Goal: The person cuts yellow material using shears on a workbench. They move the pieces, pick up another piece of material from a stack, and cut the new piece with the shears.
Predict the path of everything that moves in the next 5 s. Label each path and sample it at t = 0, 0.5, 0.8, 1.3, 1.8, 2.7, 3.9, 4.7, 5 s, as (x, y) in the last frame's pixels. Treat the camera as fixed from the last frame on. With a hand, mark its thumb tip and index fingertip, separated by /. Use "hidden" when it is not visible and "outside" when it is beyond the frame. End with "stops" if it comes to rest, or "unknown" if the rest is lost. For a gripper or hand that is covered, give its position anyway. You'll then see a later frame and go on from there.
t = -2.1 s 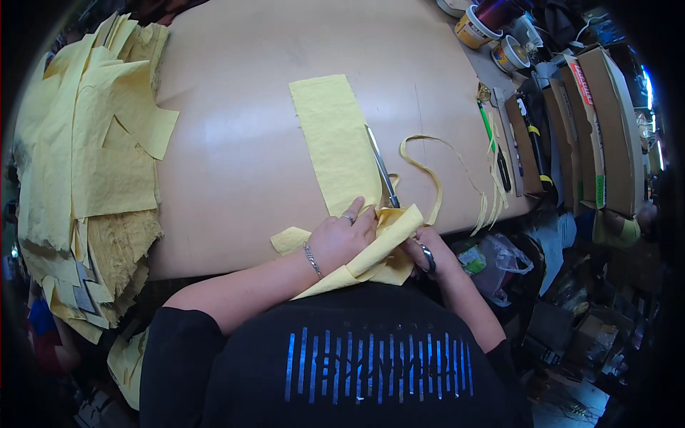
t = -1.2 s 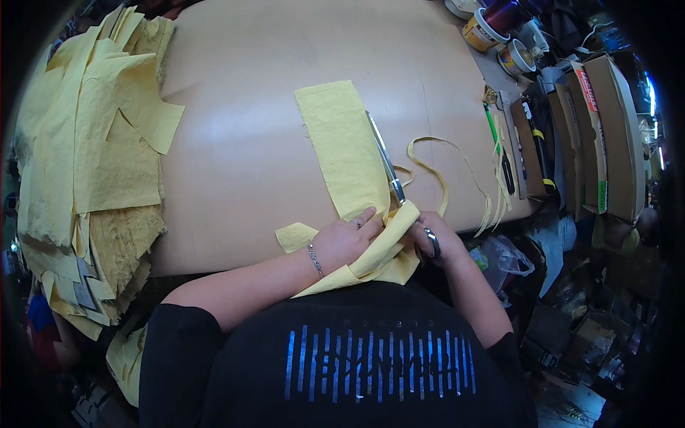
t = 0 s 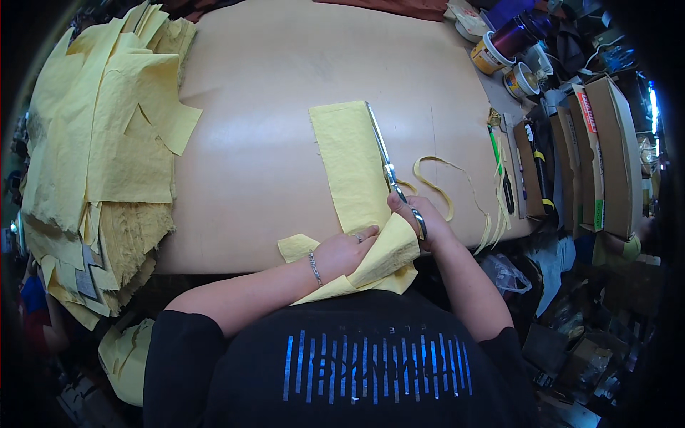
large metal shears: (390, 173) (419, 175) (425, 191) (453, 235) (425, 241) (425, 248) (417, 238) (417, 227) (418, 222)
yellow fabric piece: (369, 230) (352, 225) (313, 200) (331, 195) (318, 207) (317, 201) stops
long curled yellow fabric strip: (441, 193) (441, 193) (453, 191) (471, 229) (456, 205) (456, 205) hidden hidden hidden
left hand: (365, 255)/(376, 235) (333, 227)/(336, 217) (274, 163)/(275, 159) (392, 144)/(383, 110) (353, 164)/(357, 151) (381, 176)/(388, 164) (384, 178)/(390, 165) (384, 185)/(396, 170) (386, 188)/(397, 173)
right hand: (384, 198)/(391, 220) (428, 187)/(414, 222) (447, 206)/(421, 234) (468, 255)/(436, 272) (443, 274)/(431, 287) (428, 286)/(429, 291) (414, 271)/(418, 285) (415, 255)/(417, 275) (418, 250)/(415, 271)

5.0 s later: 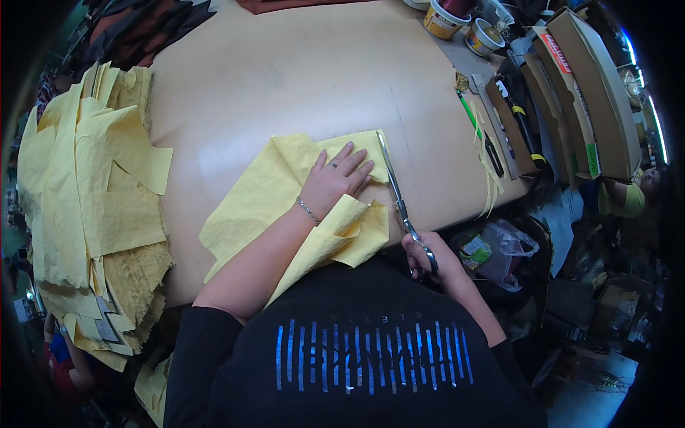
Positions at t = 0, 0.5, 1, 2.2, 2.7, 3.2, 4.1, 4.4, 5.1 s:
large metal shears: (401, 208) (397, 203) (400, 189) (387, 95) (396, 91) (409, 97) (409, 78) (417, 84) (421, 87)
yellow fabric piece: (298, 203) (299, 205) (298, 204) (288, 191) (114, 167) (65, 209) (83, 262) stops
yellow fabric piece: (153, 387) (153, 387) (153, 387) (153, 387) (153, 387) (153, 387) (185, 400) (192, 400) (204, 394)
left hand: (363, 179)/(371, 163) (365, 181)/(371, 164) (364, 181)/(368, 161) (278, 215)/(240, 189) (61, 133)/(61, 133) (63, 220)/(56, 219) (205, 378)/(199, 380) (204, 384)/(201, 386) (190, 416)/(189, 413)
right hand: (404, 236)/(410, 256) (397, 227)/(403, 248) (396, 214)/(405, 232) (388, 129)/(410, 101) (399, 119)/(420, 95) (389, 117)/(410, 91) (391, 98)/(421, 95) (404, 101)/(431, 102) (406, 104)/(432, 100)

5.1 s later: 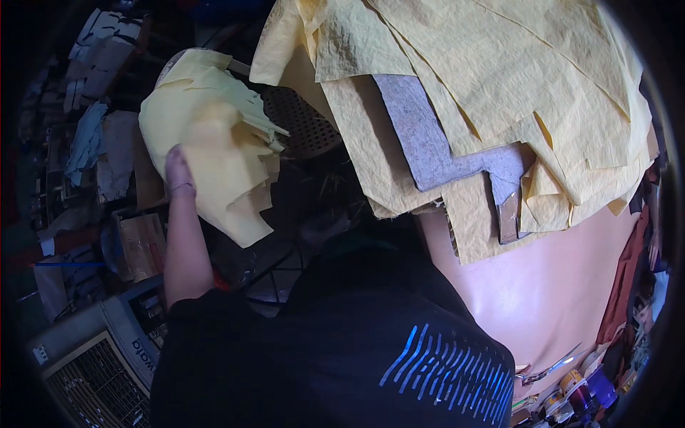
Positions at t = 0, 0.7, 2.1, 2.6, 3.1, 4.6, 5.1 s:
large metal shears: (538, 376) (525, 363) (523, 394) stops
yellow fabric piece: (219, 160) (583, 302) (570, 285) (556, 287) (539, 310) (554, 323) (543, 326)
left hand: (179, 148)/(184, 144) (585, 335)/(601, 325) (607, 236)/(607, 192) (579, 226)/(578, 188) (521, 285)/(532, 261) (509, 323)/(531, 313) (501, 315)/(525, 305)

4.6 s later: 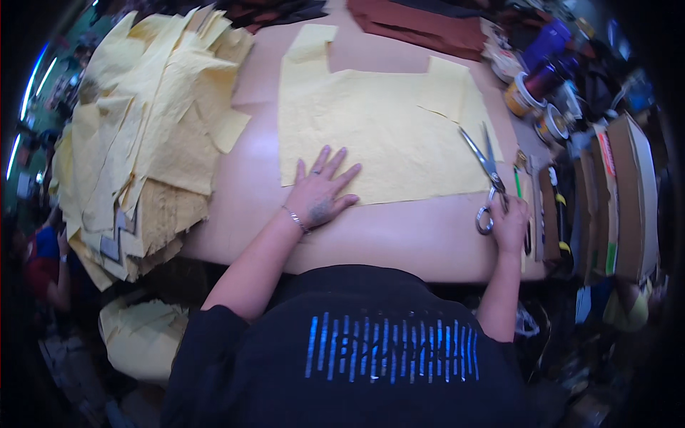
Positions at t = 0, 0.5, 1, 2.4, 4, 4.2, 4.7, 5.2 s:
large metal shears: (496, 180) (496, 182) (498, 194) (366, 297) (322, 260) (323, 260) (321, 262) (320, 248)
yellow fabric piece: (380, 134) (379, 151) hidden (385, 164) (392, 168) (393, 168) (391, 167) (391, 162)
left hand: (353, 198)/(356, 167) (330, 210)/(330, 177) unknown
right hand: (495, 204)/(507, 196) (492, 214)/(510, 206) (491, 230)/(503, 220) (417, 324)/(375, 337) (323, 293)/(333, 300) (322, 292)/(333, 299) (320, 289)/(333, 303) (325, 268)/(332, 290)

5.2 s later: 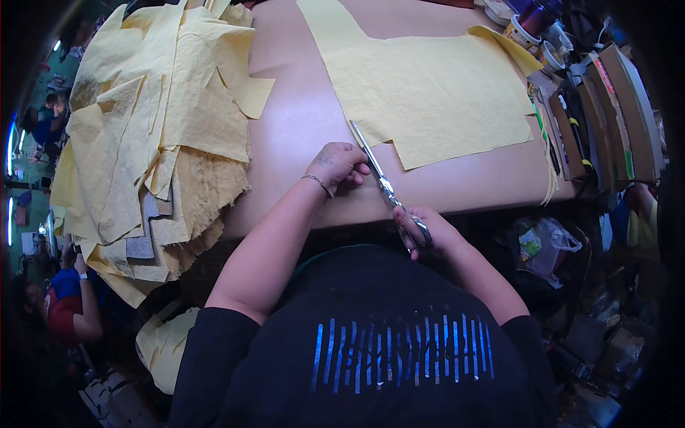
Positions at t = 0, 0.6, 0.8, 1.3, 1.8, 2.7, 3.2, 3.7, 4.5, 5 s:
large metal shears: (385, 186) (386, 189) (386, 190) (380, 180) (377, 178) (366, 149) (359, 134) (358, 127) (351, 114) (346, 105)
right hand: (392, 208)/(397, 234) (394, 211)/(400, 236) (393, 213)/(402, 238) (384, 201)/(396, 226) (377, 198)/(391, 221) (367, 162)/(384, 193) (360, 150)/(372, 183) (357, 141)/(373, 173) (349, 123)/(371, 159) (344, 115)/(368, 147)

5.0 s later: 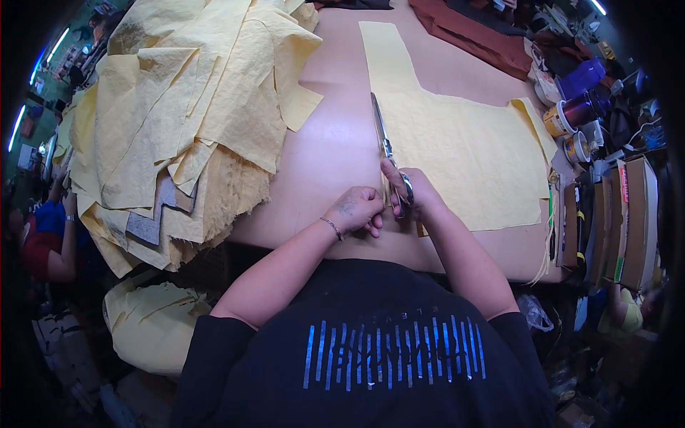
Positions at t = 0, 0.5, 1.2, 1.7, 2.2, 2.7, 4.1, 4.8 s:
large metal shears: (386, 148) (401, 216) (468, 319) (463, 309) (496, 283) (488, 298) (494, 288) (491, 286)
yellow fabric piece: (463, 156) (457, 160) (467, 171) (441, 172) (452, 181) (471, 187) hidden hidden
thin yellow fabric trimming: (383, 177) (306, 262) hidden hidden hidden hidden hidden hidden
left hand: (383, 203)/(383, 211) (264, 279)/(258, 287) (417, 170)/(420, 151) (386, 209)/(372, 166) (456, 245)/(457, 203) (416, 278)/(446, 236) unknown
right hand: (382, 158)/(393, 193) (396, 268)/(415, 250) (442, 343)/(434, 334) (437, 332)/(432, 329) (477, 311)/(474, 310) (471, 330)/(471, 328) (492, 311)/(472, 318) (487, 309)/(470, 320)

